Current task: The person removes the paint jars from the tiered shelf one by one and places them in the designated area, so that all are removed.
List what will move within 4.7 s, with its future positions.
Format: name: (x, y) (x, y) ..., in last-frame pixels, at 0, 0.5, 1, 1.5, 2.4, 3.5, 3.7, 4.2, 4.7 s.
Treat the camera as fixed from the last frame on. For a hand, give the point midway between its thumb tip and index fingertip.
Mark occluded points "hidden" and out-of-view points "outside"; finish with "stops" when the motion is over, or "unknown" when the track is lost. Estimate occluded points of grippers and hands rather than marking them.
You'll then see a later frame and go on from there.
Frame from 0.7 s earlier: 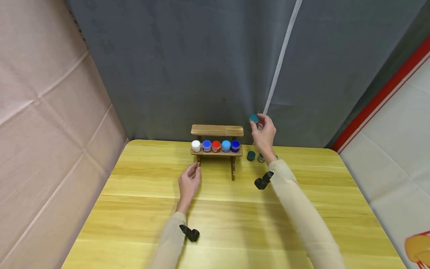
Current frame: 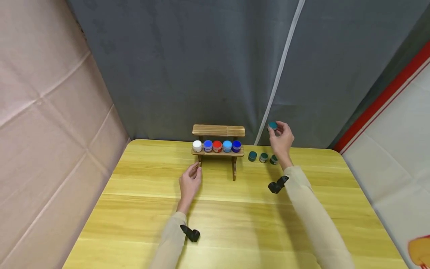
teal paint jar: (273, 126) (278, 131) (280, 137) (284, 143) (288, 154) (287, 160) stops
right hand: (274, 125) (279, 130) (283, 136) (286, 143) (290, 153) (289, 160) (289, 158) (284, 150) (276, 148)

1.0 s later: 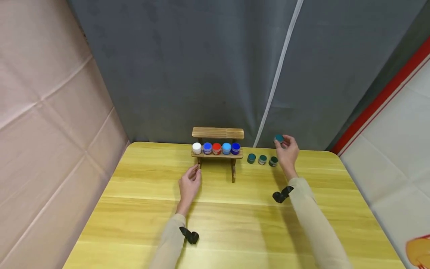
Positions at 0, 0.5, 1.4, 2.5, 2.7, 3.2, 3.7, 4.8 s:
teal paint jar: (279, 139) (282, 145) (286, 156) (285, 162) stops
right hand: (281, 138) (284, 145) (289, 155) (287, 161) (288, 159) (282, 152) (274, 149) (248, 147)

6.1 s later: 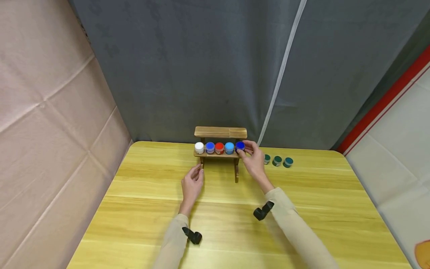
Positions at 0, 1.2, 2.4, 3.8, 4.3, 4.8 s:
dark blue paint jar: (240, 147) (258, 153) (256, 165) stops
right hand: (241, 146) (258, 153) (257, 167) (255, 156) (249, 150) (240, 148)

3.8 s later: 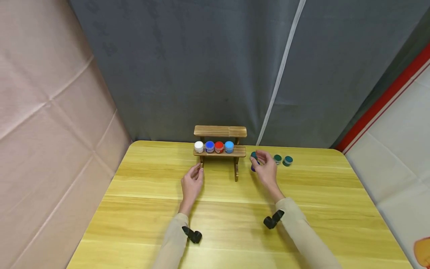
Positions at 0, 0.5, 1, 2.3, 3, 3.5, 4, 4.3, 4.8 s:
light blue paint jar: (229, 146) (229, 146) (229, 146) (229, 146) (239, 145) (247, 144) (254, 145) (259, 147) (264, 150)
right hand: (254, 155) (249, 149) (240, 147) (228, 145) (238, 143) (247, 143) (255, 144) (259, 146) (265, 149)

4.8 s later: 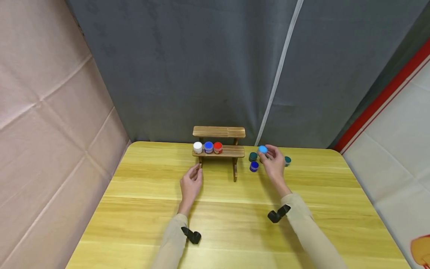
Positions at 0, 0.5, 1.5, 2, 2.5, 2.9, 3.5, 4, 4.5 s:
light blue paint jar: (263, 150) (267, 156) (267, 165) stops
right hand: (264, 150) (268, 155) (268, 166) (268, 168) (268, 165) (268, 160) (262, 154) (254, 151) (245, 149)

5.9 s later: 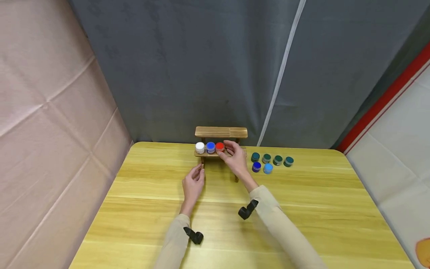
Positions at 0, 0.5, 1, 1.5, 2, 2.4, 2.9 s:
red paint jar: (220, 147) (220, 147) (222, 148) (230, 148) (240, 148) (247, 147) (256, 148)
right hand: (221, 147) (219, 147) (221, 147) (230, 148) (239, 147) (247, 146) (256, 147)

